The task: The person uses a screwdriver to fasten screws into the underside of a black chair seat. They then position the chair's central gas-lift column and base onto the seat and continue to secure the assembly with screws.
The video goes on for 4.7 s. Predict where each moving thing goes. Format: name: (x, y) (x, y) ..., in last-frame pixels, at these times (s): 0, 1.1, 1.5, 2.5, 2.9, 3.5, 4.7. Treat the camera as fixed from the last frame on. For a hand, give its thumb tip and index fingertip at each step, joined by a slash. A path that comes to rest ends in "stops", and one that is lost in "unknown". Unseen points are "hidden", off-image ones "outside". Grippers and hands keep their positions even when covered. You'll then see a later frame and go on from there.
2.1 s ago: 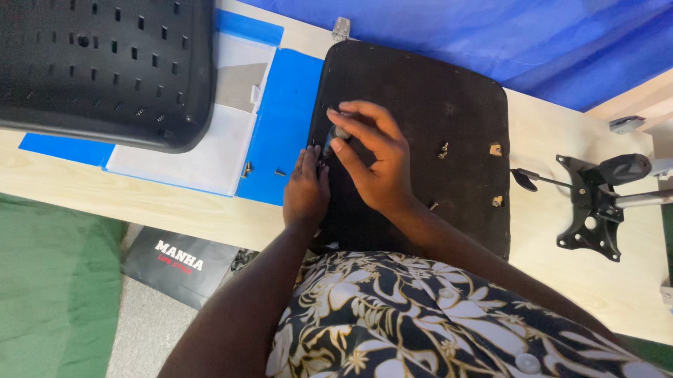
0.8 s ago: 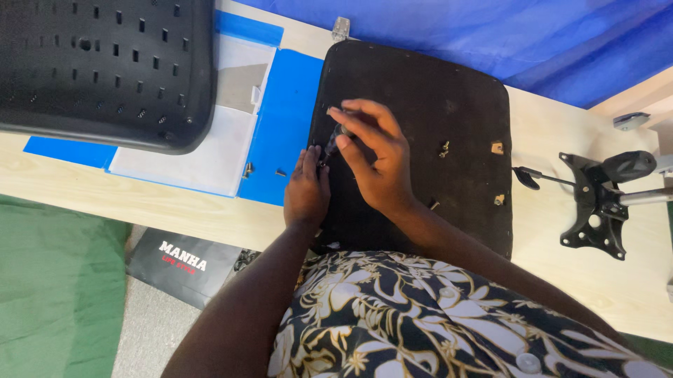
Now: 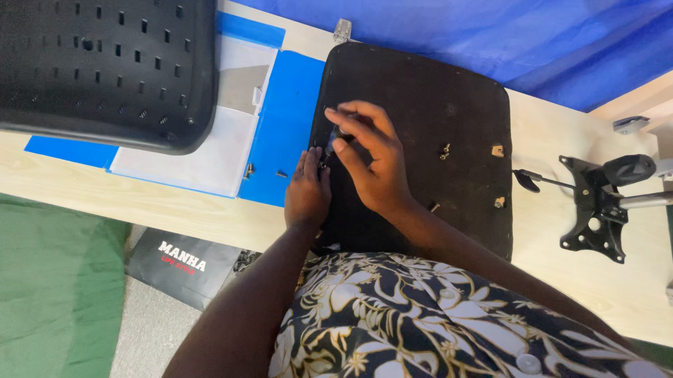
screwdriver with dark red handle: (335, 138) (335, 139) (336, 139) (336, 146) (336, 146) (335, 142) (324, 147)
left hand: (326, 168)/(317, 149) (325, 168)/(316, 160) (325, 168)/(317, 161) (326, 169)/(317, 161) (325, 169)/(317, 161) (325, 168)/(316, 161) (314, 177)/(312, 145)

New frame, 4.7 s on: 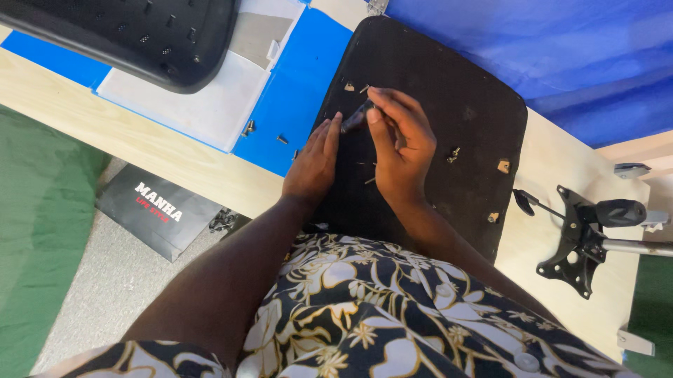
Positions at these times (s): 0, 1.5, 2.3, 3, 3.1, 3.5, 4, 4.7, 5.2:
screwdriver with dark red handle: (355, 118) (360, 114) (358, 120) (354, 121) (353, 121) (356, 122) (361, 118) (355, 127) (367, 127)
left hand: (329, 149)/(336, 114) (334, 153)/(321, 111) (330, 149)/(322, 109) (330, 147)/(327, 114) (330, 145)/(327, 114) (330, 147)/(329, 117) stops
right hand: (372, 114)/(372, 94) (378, 107)/(379, 78) (375, 106)/(377, 79) (367, 112)/(369, 89) (363, 113)/(366, 88) (368, 114)/(371, 91) (381, 109)/(376, 85) (363, 120)/(368, 96) (388, 115)/(395, 94)

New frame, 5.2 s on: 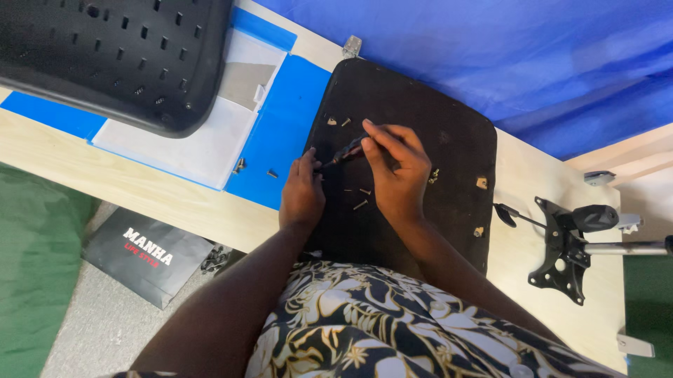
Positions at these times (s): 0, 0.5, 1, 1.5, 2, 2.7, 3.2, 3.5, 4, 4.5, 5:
screwdriver with dark red handle: (346, 152) (342, 153) (342, 153) (343, 161) (355, 174) (343, 101) (332, 97) (318, 112) (317, 103) (347, 82) (375, 79)
small metal screw: (346, 122) (346, 122) (346, 122) (346, 122) (346, 122) hidden hidden hidden hidden (315, 118) (314, 121)
left hand: (317, 175)/(312, 150) (318, 176)/(313, 150) (317, 176)/(312, 150) (316, 174)/(313, 148) (316, 178)/(316, 150) (316, 181)/(313, 178) (319, 186)/(316, 185) (314, 159)/(309, 153) (323, 127)/(321, 118) stops
right hand: (363, 140)/(367, 121) (358, 145)/(358, 126) (348, 152)/(358, 140) (347, 167)/(350, 158) (365, 168)/(381, 177) (342, 122)/(353, 120) (337, 121)/(344, 116) (328, 125)/(338, 120) (325, 117)/(336, 111) (346, 103)/(356, 93) (388, 72)/(404, 47)

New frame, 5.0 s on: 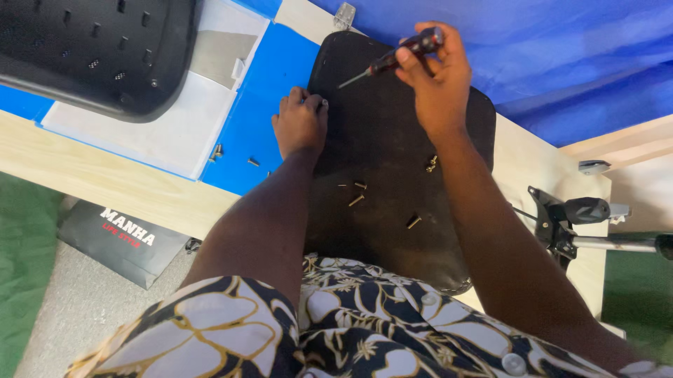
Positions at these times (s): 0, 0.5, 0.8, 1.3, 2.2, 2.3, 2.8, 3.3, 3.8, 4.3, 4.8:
screwdriver with dark red handle: (389, 61) (362, 69) (354, 70) (350, 69) (351, 72) (351, 71) (354, 70) (353, 67) (347, 66) (347, 75) (353, 78)
right hand: (404, 53)/(422, 28) (366, 64)/(384, 20) (376, 51)/(380, 7) (363, 46)/(367, 14) (362, 42)/(369, 16) (363, 35)/(372, 12) (367, 41)/(375, 17) (379, 48)/(371, 23) (365, 43)/(367, 14) (366, 53)/(364, 28) (367, 57)/(376, 31)

